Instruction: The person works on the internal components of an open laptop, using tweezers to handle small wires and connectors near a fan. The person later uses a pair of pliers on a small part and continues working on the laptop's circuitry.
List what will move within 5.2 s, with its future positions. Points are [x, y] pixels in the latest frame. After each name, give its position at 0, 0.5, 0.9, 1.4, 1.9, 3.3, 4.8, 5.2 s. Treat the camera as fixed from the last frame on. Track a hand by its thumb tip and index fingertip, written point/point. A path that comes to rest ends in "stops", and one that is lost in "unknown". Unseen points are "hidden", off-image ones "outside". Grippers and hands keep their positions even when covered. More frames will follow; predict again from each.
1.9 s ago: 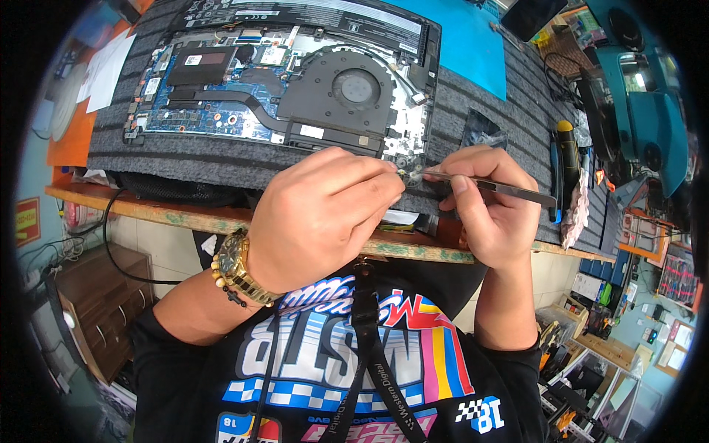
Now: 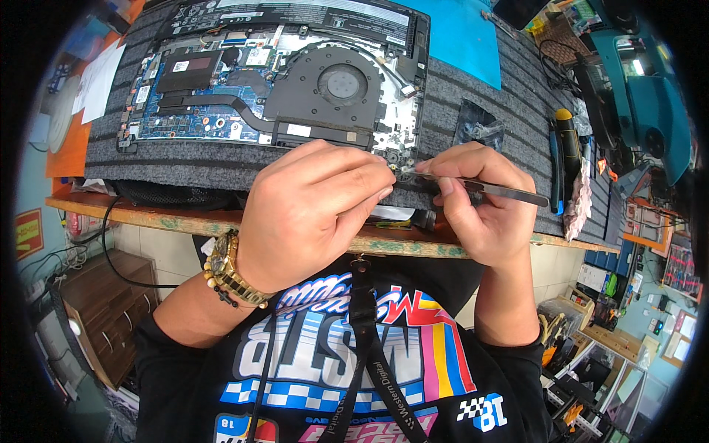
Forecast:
long metal tweezers: [482, 187] [482, 183] [481, 189] [480, 178] [480, 172] [472, 210] [451, 224] [449, 225]
short flat metal tool: hidden hidden hidden hidden [400, 137] [397, 126] [386, 124] [384, 119]
left hand: [377, 192]/[386, 176] [379, 192]/[388, 178] [378, 196]/[386, 183] [390, 178]/[390, 167] [401, 159]/[400, 154] [398, 152]/[402, 140] [389, 149]/[396, 140] [386, 147]/[394, 138]
right hand: [440, 180]/[436, 172] [439, 176]/[438, 172] [438, 180]/[436, 177] [442, 171]/[436, 166] [443, 168]/[438, 166] [438, 188]/[442, 183] [425, 201]/[429, 191] [423, 203]/[427, 193]

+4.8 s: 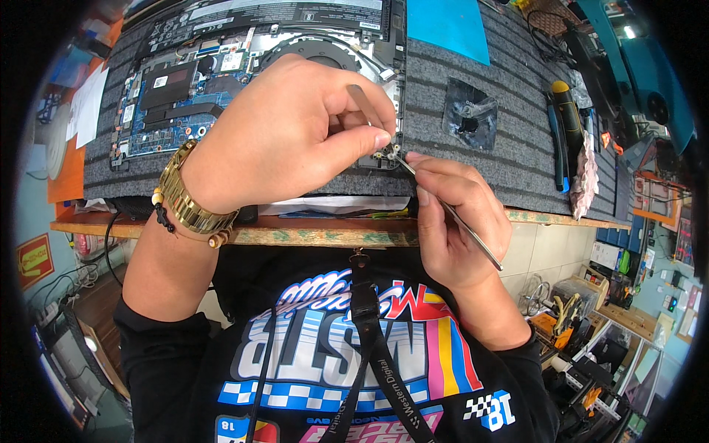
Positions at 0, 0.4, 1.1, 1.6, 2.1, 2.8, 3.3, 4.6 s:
long metal tweezers: [448, 210] [446, 211] [453, 200] [459, 197] [459, 195] [476, 164] [475, 172] [466, 141]
left hand: [374, 137]/[381, 128] [370, 136]/[379, 126] [375, 135]/[379, 126] [375, 136]/[375, 126] [375, 137]/[377, 129] [370, 142]/[373, 135] stops
right hand: [419, 188]/[420, 177] [417, 191]/[418, 180] [419, 179]/[424, 173] [424, 178]/[428, 171] [424, 177]/[427, 168] [424, 155]/[429, 151] [429, 162]/[433, 153] [420, 148]/[417, 151]

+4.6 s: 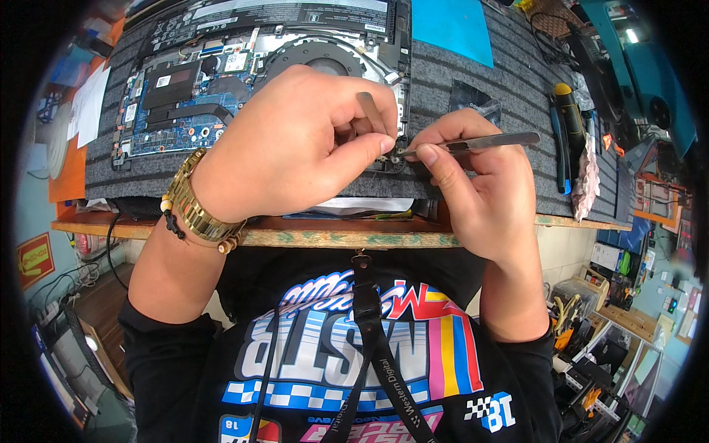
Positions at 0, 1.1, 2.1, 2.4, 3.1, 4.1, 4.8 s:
short flat metal tool: [373, 116] [387, 154] hidden hidden hidden hidden hidden
left hand: [382, 144]/[378, 138] [385, 163]/[376, 161] [370, 172]/[376, 165] [375, 174]/[377, 169] [377, 174]/[379, 169] [366, 185]/[378, 169] [369, 206]/[381, 184]

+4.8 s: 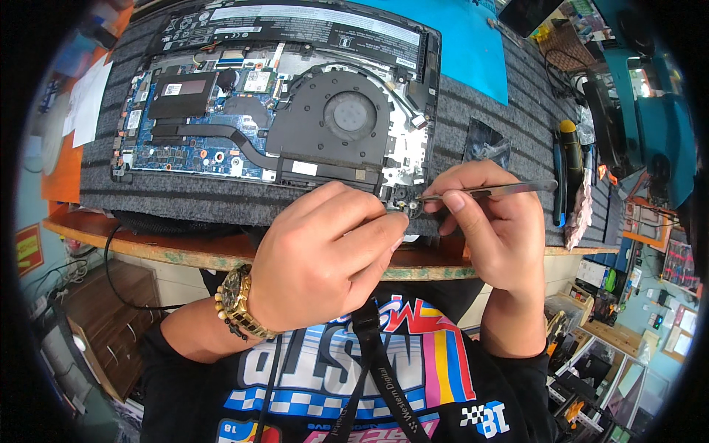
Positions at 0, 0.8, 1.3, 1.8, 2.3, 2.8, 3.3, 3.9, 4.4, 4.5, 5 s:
long metal tweezers: [485, 192] [484, 199] [481, 221] [490, 210] [485, 212] [480, 220] [482, 220] [489, 217] [485, 217] [490, 211] [486, 218]
left hand: [383, 240]/[398, 221] [382, 250]/[398, 228] [381, 252]/[398, 229] [384, 255]/[398, 231] stops
right hand: [447, 194]/[437, 193] [445, 198]/[434, 200] [438, 211]/[435, 204] [448, 203]/[441, 200] [437, 212]/[439, 205] [424, 221]/[435, 213] [423, 217]/[433, 213] [433, 212]/[440, 211] [430, 210]/[438, 213] [435, 206]/[440, 208] [431, 211]/[439, 213]

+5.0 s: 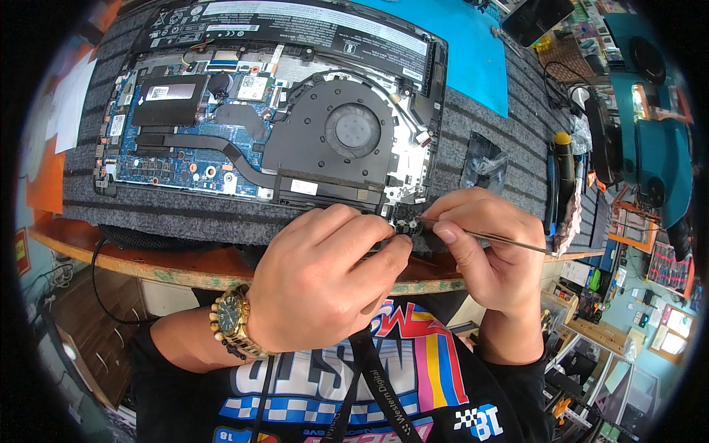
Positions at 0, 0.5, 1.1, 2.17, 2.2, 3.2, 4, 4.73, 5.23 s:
long metal tweezers: [485, 236] [484, 239] [489, 242] [484, 253] [484, 254] [482, 248] [483, 250] [478, 259] [481, 256]
left hand: [380, 273]/[397, 245] [382, 270]/[398, 245] [389, 264]/[400, 244] [376, 260]/[401, 243] [376, 260]/[401, 243] [379, 255]/[399, 242] stops

